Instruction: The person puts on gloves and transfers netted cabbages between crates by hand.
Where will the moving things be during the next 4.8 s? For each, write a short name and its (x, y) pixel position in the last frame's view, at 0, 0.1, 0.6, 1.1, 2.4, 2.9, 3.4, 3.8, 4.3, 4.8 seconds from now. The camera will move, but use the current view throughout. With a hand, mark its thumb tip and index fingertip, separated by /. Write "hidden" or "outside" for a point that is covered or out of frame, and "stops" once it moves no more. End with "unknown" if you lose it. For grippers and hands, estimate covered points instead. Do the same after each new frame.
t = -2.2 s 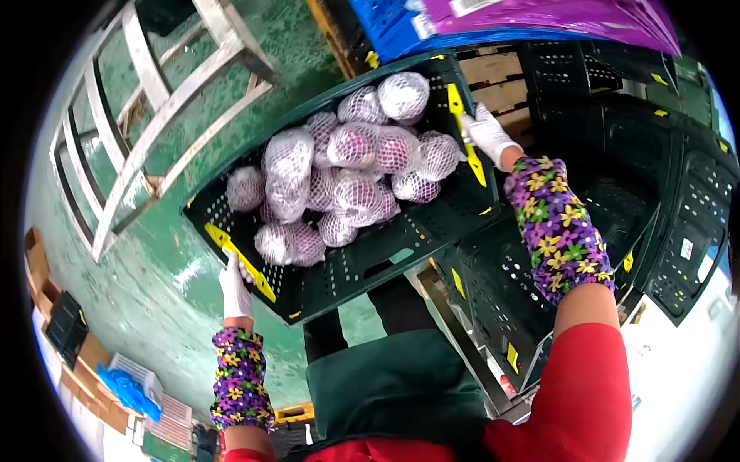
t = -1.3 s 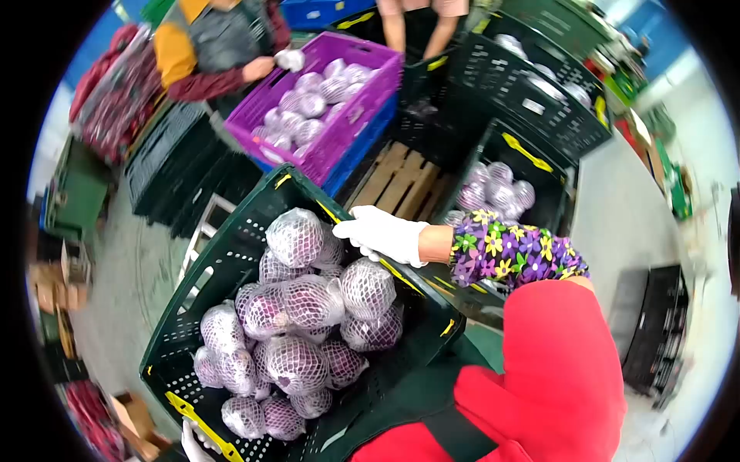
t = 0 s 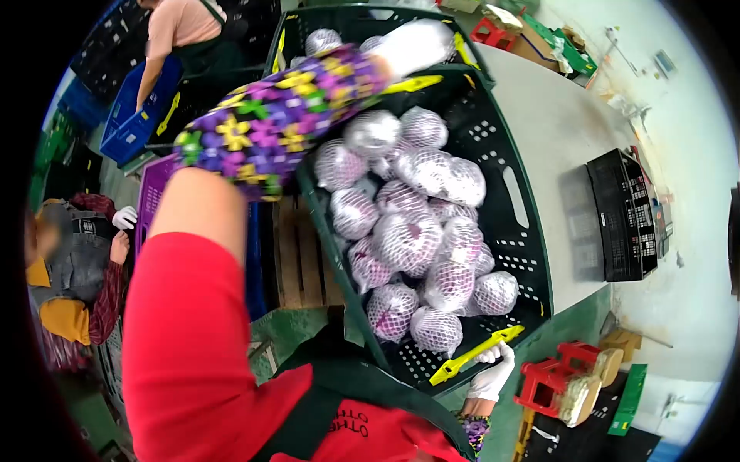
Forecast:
dark green crate with yellow latches: (425, 231) (440, 239) (460, 204) (448, 208) (433, 202) (451, 190) (454, 185) (450, 184) (446, 189) (439, 182)
left hand: (459, 59)/(444, 52) (535, 17)/(535, 21) (280, 62)/(283, 60) (365, 153)/(352, 136) (403, 143)/(396, 149) (409, 152)/(387, 143) (407, 170)/(391, 152) (410, 169)/(395, 151) (405, 175)/(387, 157) (457, 237)/(451, 222)
right hand: (507, 346)/(504, 355) (509, 336)/(504, 346) (529, 295)/(523, 305) (567, 270)/(560, 273) (527, 148)/(531, 151) (525, 144)/(526, 149) (528, 145)/(528, 148) (529, 146)/(528, 148) (527, 146)/(529, 151) (525, 143)/(524, 148)

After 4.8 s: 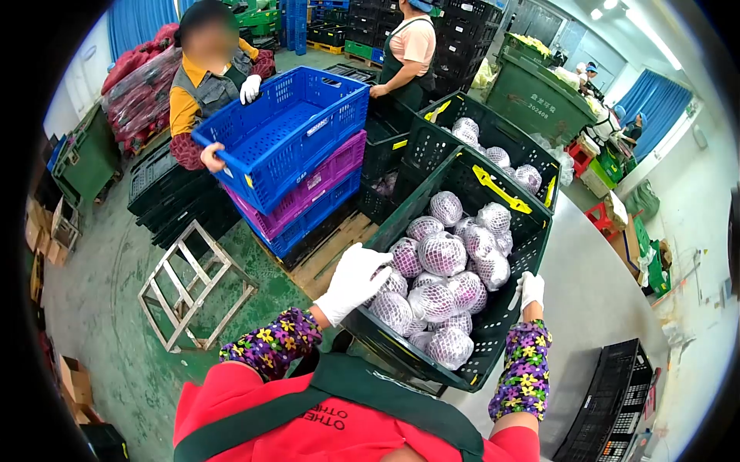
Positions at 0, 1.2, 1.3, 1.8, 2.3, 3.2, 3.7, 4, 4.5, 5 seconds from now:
large netted purple cabbage: (442, 254) (442, 254) (442, 254) (440, 245) (444, 260) (432, 238) (531, 323) (529, 354) (528, 361) (539, 340)
two-pack of netted purple cabbages: (447, 297) (447, 297) (447, 297) (447, 297) (447, 297) (457, 296) (463, 295) (449, 296) (467, 297) (468, 258)
left hand: (388, 271)/(391, 259) (385, 269)/(379, 269) (388, 269)/(384, 268) (389, 275)/(385, 277) (373, 282)/(380, 278) (383, 280)/(387, 278) (441, 324)/(454, 280) (455, 308)/(451, 272) (471, 320)/(476, 290) (480, 232)/(497, 234)
right hand: (525, 271)/(523, 275) (527, 270)/(529, 271) (526, 266)/(537, 259) (429, 247)/(445, 224) (437, 253)/(463, 244) (453, 233)/(443, 228) (543, 334)/(546, 311) (548, 366)/(549, 340) (537, 381)/(541, 348) (552, 358)/(545, 320)

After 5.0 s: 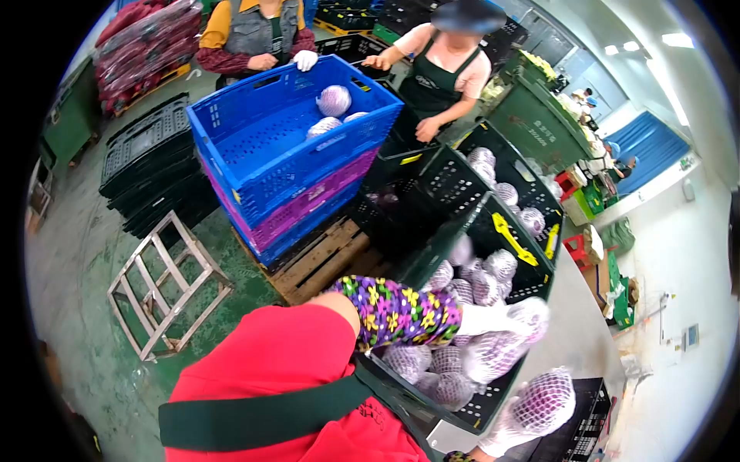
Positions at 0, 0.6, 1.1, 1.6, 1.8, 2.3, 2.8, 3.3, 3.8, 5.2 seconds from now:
large netted purple cabbage: (543, 402) (477, 259) (421, 189) (439, 241) (436, 234) (445, 243) (426, 174) (425, 188) (398, 156) (449, 258)
two-pack of netted purple cabbages: (505, 340) (277, 112) (282, 167) (282, 167) (282, 167) (282, 167) (282, 167) (282, 167) (310, 138) (323, 132)
netted purple cabbage: (325, 129) (325, 129) (324, 124) (290, 112) (298, 93) (291, 108) (312, 107) (317, 90) stops
left hand: (532, 333)/(536, 324) (287, 98)/(286, 102) (328, 140)/(345, 123) (284, 106)/(271, 114) (308, 95)/(291, 84) (342, 119)/(354, 110) (309, 114)/(294, 114) (334, 113)/(317, 106) (316, 147)/(312, 141) (326, 136)/(329, 146)
right hand: (555, 421)/(552, 389) (509, 296)/(495, 260) (384, 221)/(459, 202) (396, 257)/(467, 259) (402, 252)/(465, 249) (427, 244)/(461, 261) (407, 184)/(454, 182) (390, 212)/(452, 183) (389, 147)/(443, 165) (459, 243)/(462, 239)

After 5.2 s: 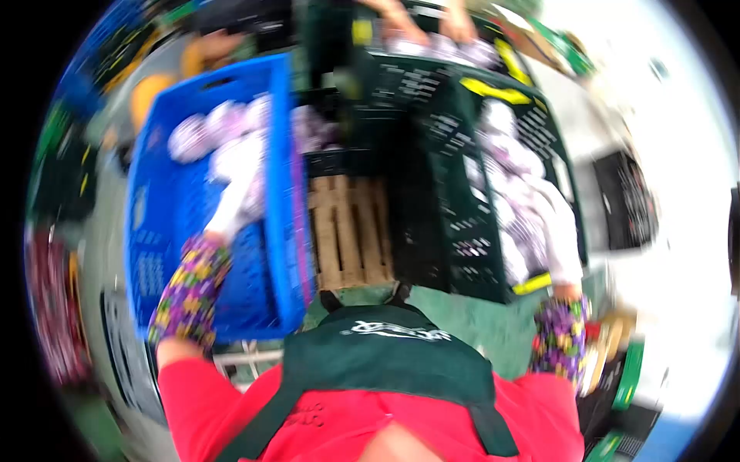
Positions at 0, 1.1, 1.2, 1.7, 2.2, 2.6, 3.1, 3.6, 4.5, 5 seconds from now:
large netted purple cabbage: (532, 214) (533, 216) (533, 216) (533, 216) (533, 216) (533, 216) hidden hidden (520, 226) (518, 231)
two-pack of netted purple cabbages: (512, 156) (515, 157) (528, 161) (509, 161) (349, 113) (240, 192) (220, 209) stops
two-pack of netted purple cabbages: hidden (541, 255) (541, 255) (553, 242) (606, 203) (546, 176) (225, 266) (256, 273) hidden hidden
left hand: (248, 168)/(261, 172) (518, 170)/(536, 147) (533, 179)/(546, 175) (530, 162)/(528, 144) (384, 87)/(366, 25) (225, 201)/(208, 190) (156, 202)/(176, 175) (262, 256)/(239, 250) (524, 243)/(522, 238) (505, 246)/(513, 243)
right hand: (535, 198)/(526, 184) (537, 247)/(535, 239) (537, 251)/(535, 238) (573, 238)/(570, 228) (596, 241)/(615, 226) (540, 238)/(576, 208) (263, 197)/(255, 157) (214, 228)/(211, 221) (529, 227)/(532, 220) (513, 226)/(517, 207)

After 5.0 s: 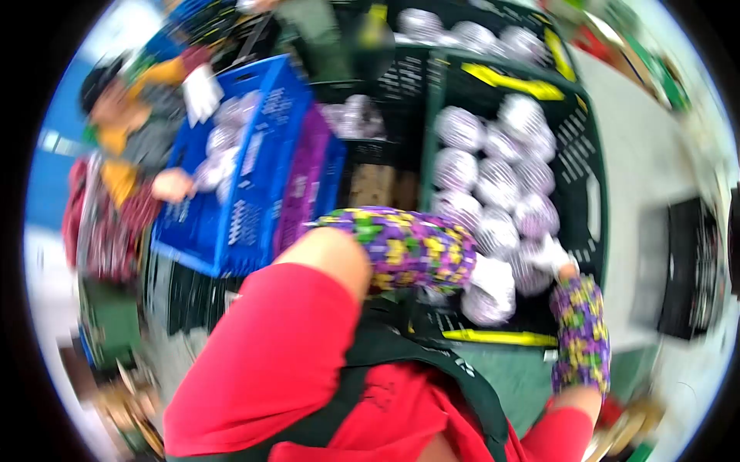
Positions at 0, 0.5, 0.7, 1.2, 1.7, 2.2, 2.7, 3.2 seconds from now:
large netted purple cabbage: (531, 268) (525, 292) (522, 299) (522, 301) (496, 299) (502, 283) (252, 204) (176, 205)
netted purple cabbage: (488, 296) (447, 206) (208, 154) (236, 230) (223, 229) stops
left hand: (492, 280)/(502, 279) (438, 207)/(458, 170) (206, 157)/(214, 131) (232, 222)/(226, 214) (465, 285)/(478, 269) (509, 289)/(492, 243) (198, 205)/(228, 164) (157, 208)/(158, 192)
right hand: (519, 258)/(538, 237) (524, 271)/(536, 273) (522, 272)/(537, 276) (511, 260)/(514, 269) (484, 274)/(475, 280) (512, 272)/(503, 266) (209, 223)/(256, 174) (166, 195)/(178, 186)

